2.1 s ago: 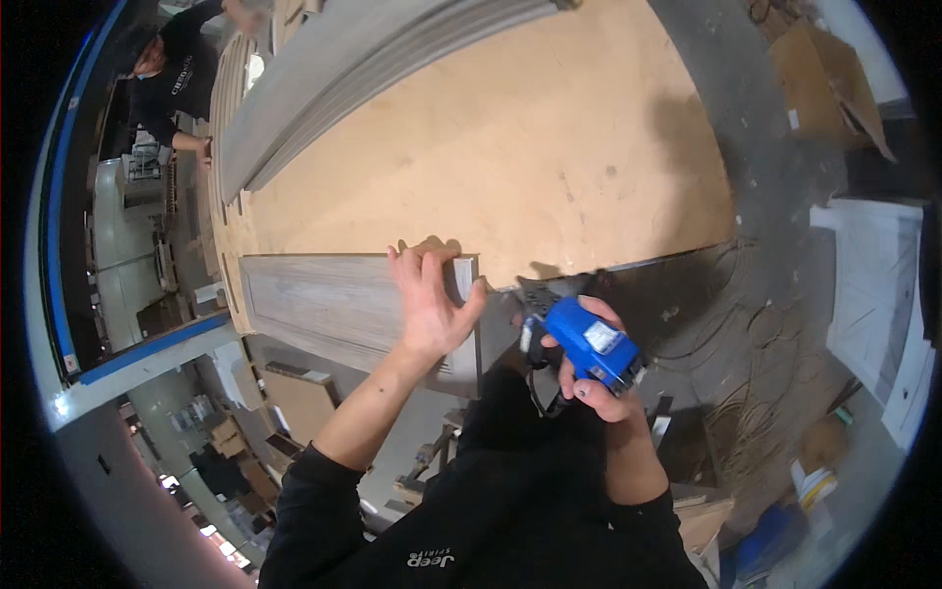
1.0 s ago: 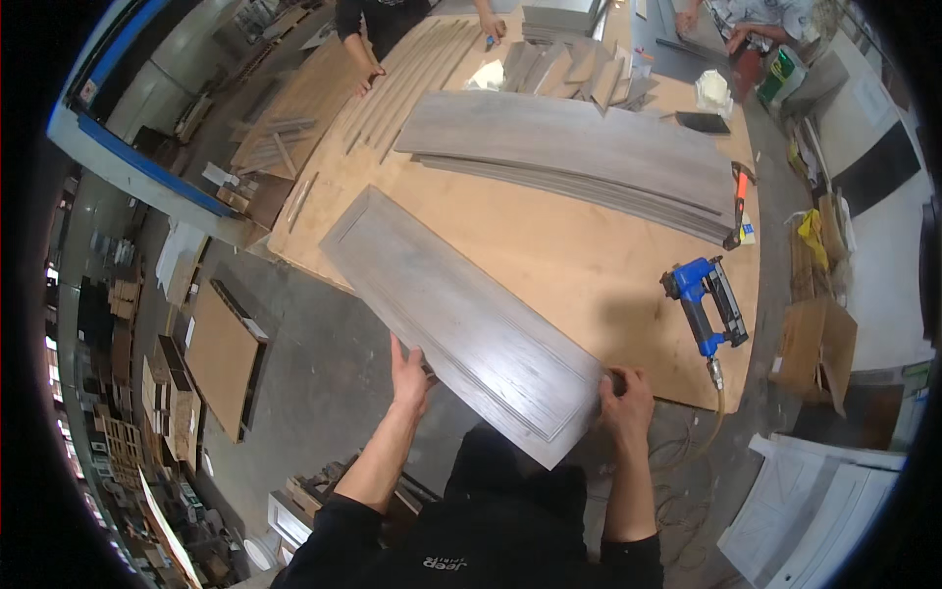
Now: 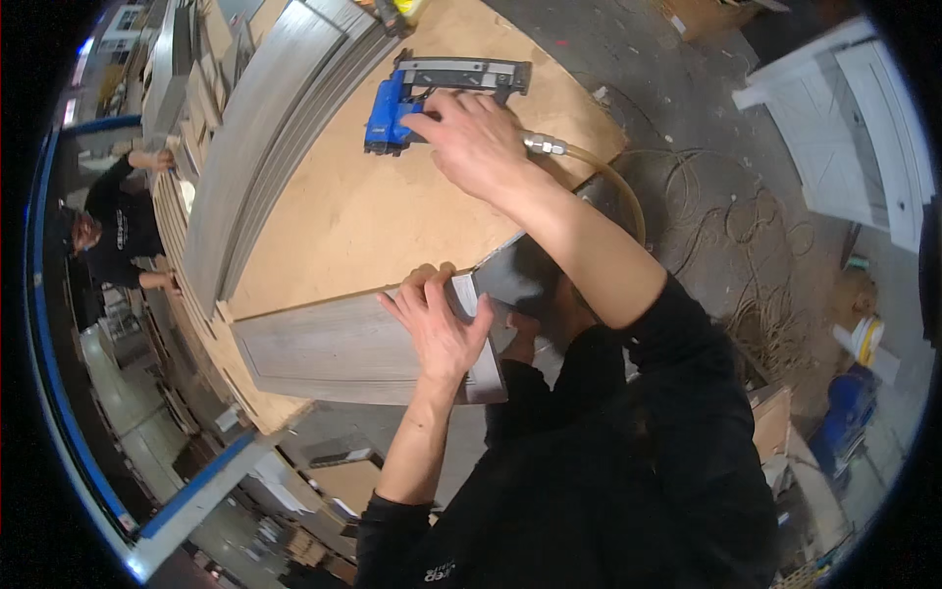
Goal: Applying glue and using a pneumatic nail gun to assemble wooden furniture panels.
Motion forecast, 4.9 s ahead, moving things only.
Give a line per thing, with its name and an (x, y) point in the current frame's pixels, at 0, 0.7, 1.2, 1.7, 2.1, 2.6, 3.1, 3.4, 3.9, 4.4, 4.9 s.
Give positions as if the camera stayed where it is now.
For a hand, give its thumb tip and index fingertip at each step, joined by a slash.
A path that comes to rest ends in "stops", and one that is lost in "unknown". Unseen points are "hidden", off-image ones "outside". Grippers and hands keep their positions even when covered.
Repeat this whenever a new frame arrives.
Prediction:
blue pneumatic nail gun: (430, 107) (604, 251) (550, 286) (541, 287) (543, 289) (604, 195) (580, 188) (596, 232) (492, 104) (459, 85) (459, 85)
gray wooden panel with frame trim: (353, 348) (355, 349) (366, 343) (364, 342) (363, 345) (336, 361) (325, 374) (325, 374) (312, 382) (336, 342) (323, 376)
left hand: (483, 300)/(447, 268) (471, 301)/(443, 271) (464, 306)/(436, 278) (461, 306)/(437, 278) (460, 308)/(437, 278) (472, 291)/(440, 271) (513, 295)/(447, 248) (517, 393)/(471, 339) (410, 335)/(356, 326) (392, 373)/(380, 373) (386, 408)/(373, 394)
right hand: (439, 141)/(413, 116) (608, 276)/(596, 204) (559, 322)/(527, 262) (556, 322)/(517, 266) (557, 324)/(522, 266) (608, 269)/(576, 116) (675, 156)/(589, 114) (689, 160)/(624, 133) (485, 142)/(448, 60) (376, 276)/(368, 264) (338, 332)/(347, 320)

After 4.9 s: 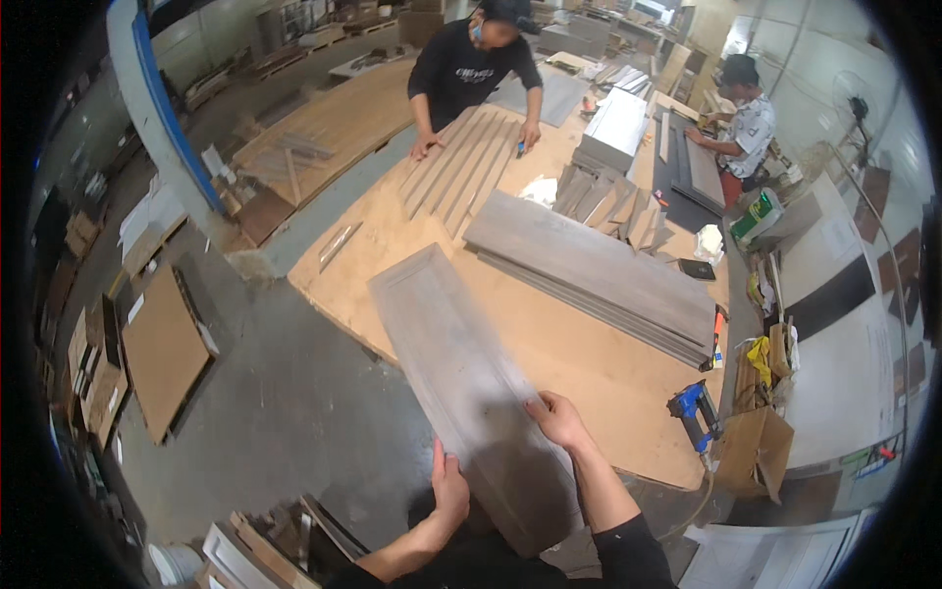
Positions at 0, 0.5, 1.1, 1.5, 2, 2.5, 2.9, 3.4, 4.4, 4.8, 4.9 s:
blue pneumatic nail gun: (693, 414) (693, 414) (693, 414) (693, 414) (693, 414) (693, 414) (693, 414) (691, 424) (554, 486) stops
gray wooden panel with frame trim: (468, 390) (542, 319) (523, 397) (526, 385) (549, 400) (560, 409) (569, 404) (571, 395) (560, 414) stops
left hand: (453, 453)/(441, 430) (431, 330)/(445, 314) (487, 316)/(473, 322) (519, 326)/(536, 324) (601, 442)/(613, 444) (596, 442)/(611, 442) (578, 456)/(607, 451) (576, 460)/(604, 455) (585, 451)/(610, 449) stops
right hand: (529, 400)/(529, 400) (537, 406)/(535, 394) (522, 436)/(500, 434) (545, 446)/(547, 457) (571, 446)/(590, 464) (576, 450)/(593, 465) (685, 447)/(703, 437) (673, 434)/(708, 412) (547, 490)/(574, 487) stops

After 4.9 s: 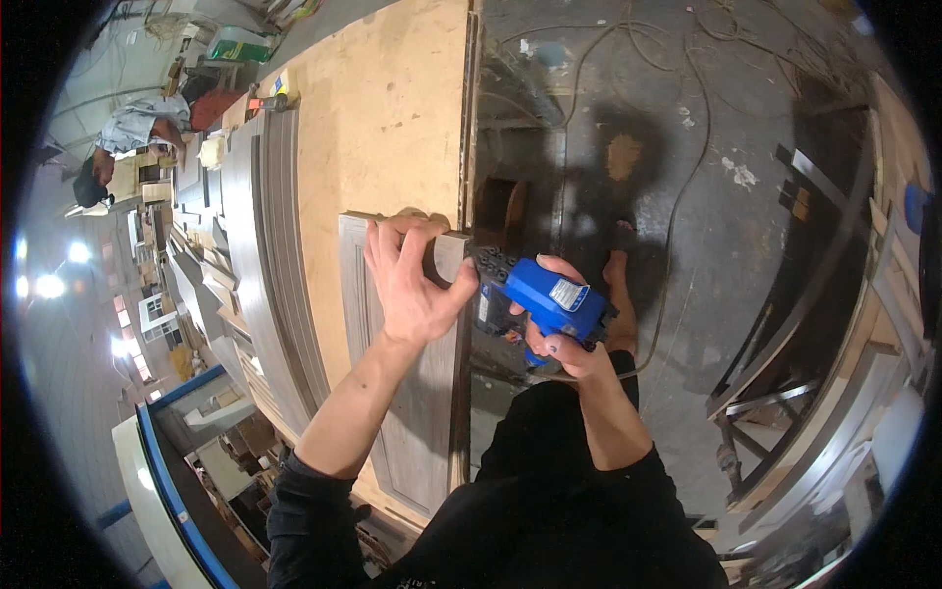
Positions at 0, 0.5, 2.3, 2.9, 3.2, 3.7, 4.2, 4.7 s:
blue pneumatic nail gun: (548, 297) (547, 301) (354, 96) (354, 96) (354, 96) (353, 93) (497, 94) (545, 295)
gray wooden panel with frame trim: (403, 368) (403, 364) (393, 352) (392, 361) (386, 359) (388, 365) (394, 369) (402, 368)
left hand: (465, 264)/(442, 226) (459, 263)/(440, 225) (451, 250)/(448, 233) (453, 246)/(449, 231) (468, 268)/(446, 224) (477, 271)/(451, 227) (474, 268)/(447, 225) (465, 267)/(442, 224)
right hand: (544, 342)/(542, 251) (542, 344)/(538, 255) (463, 288)/(477, 255) (462, 284)/(480, 256) (499, 208)/(505, 176) (358, 125)/(330, 123) (446, 186)/(477, 35) (546, 340)/(539, 248)

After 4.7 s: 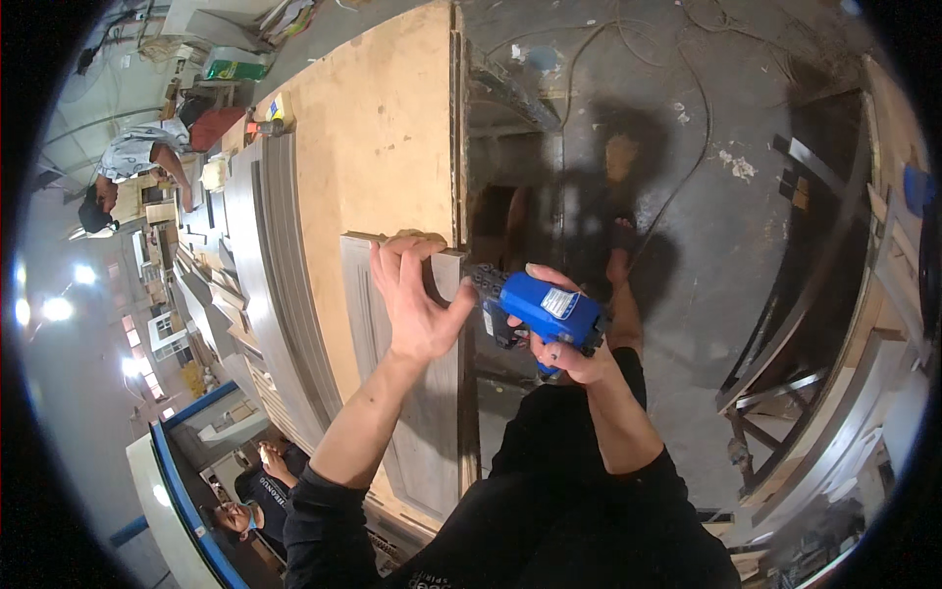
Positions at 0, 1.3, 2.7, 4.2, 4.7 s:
blue pneumatic nail gun: (542, 309) (653, 281) (529, 129) (424, 17) (319, 141)
gray wooden panel with frame trim: (409, 383) (398, 374) (403, 384) (411, 408) (469, 390)
left hand: (465, 284)/(440, 244) (476, 266)/(444, 242) (467, 242)/(425, 254) (482, 235)/(435, 243) (525, 395)/(537, 389)
right hand: (543, 352)/(534, 263) (626, 344)/(652, 216) (553, 137)/(497, 135) (430, 36)/(386, 38) (343, 152)/(293, 162)

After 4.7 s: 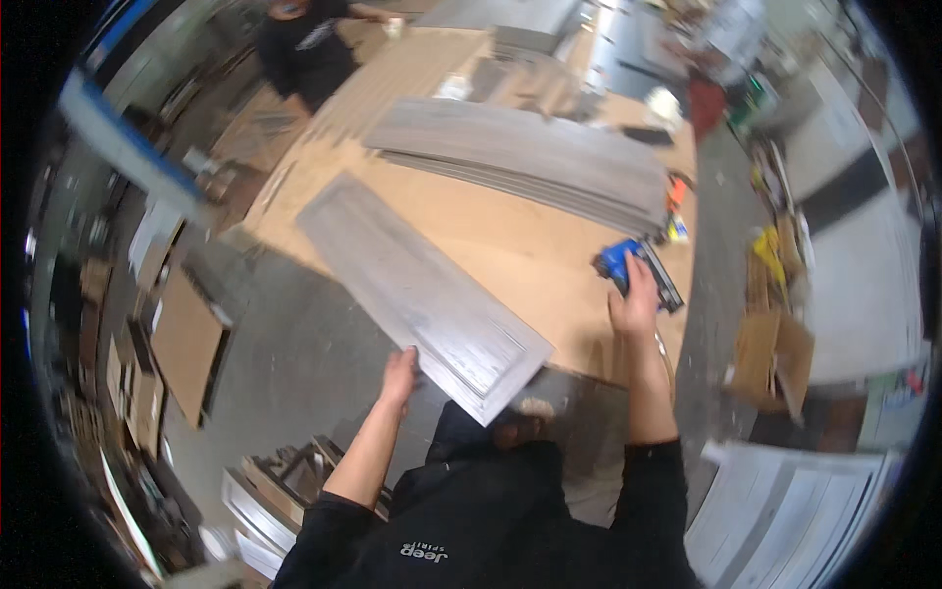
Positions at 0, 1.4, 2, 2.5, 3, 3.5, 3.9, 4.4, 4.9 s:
gray wooden panel with frame trim: (419, 297) (413, 223) (416, 264) (425, 266) (430, 266) (432, 271) (434, 279) (428, 275) (419, 257)
left hand: (414, 346)/(409, 346) (276, 182)/(299, 192) (297, 238)/(299, 239) (302, 270)/(305, 245) (304, 263)/(308, 239) (305, 222)/(306, 222) (302, 221)/(299, 226) (299, 222)/(300, 223) (315, 205)/(321, 201)
right hand: (618, 289)/(630, 253) (647, 313)/(644, 301) (576, 351)/(591, 341) (569, 365)/(582, 342) (560, 364)/(575, 341) (576, 336)/(586, 331) (580, 324)/(585, 324) (580, 326)/(589, 319) (582, 280)/(585, 274)

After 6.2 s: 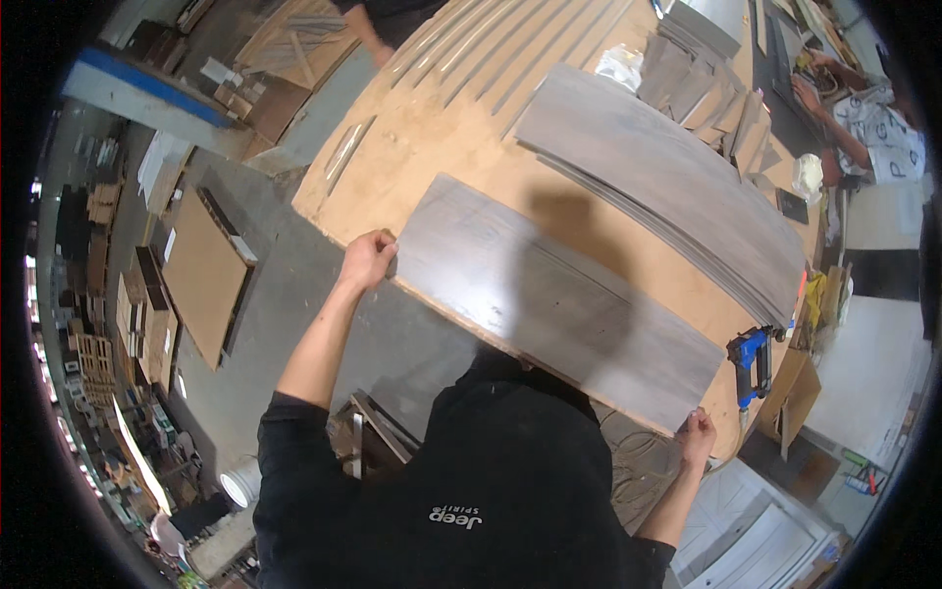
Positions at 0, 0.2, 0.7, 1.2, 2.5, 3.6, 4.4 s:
blue pneumatic nail gun: (751, 364) (751, 364) (751, 364) (751, 364) (751, 364) (751, 364) (744, 402)
gray wooden panel with frame trim: (556, 302) (560, 304) (559, 301) (559, 298) (571, 310) (611, 333) (587, 328)
left hand: (392, 246)/(388, 247) (398, 242)/(393, 244) (398, 268)/(402, 244) (397, 267)/(401, 246) (383, 233)/(383, 230) (631, 407)/(658, 396) (640, 416)/(668, 396)
right hand: (693, 410)/(689, 414) (697, 405)/(692, 409) (679, 420)/(694, 404) (676, 421)/(693, 404) (682, 402)/(682, 399) (672, 406)/(674, 398) (733, 415)/(758, 374)

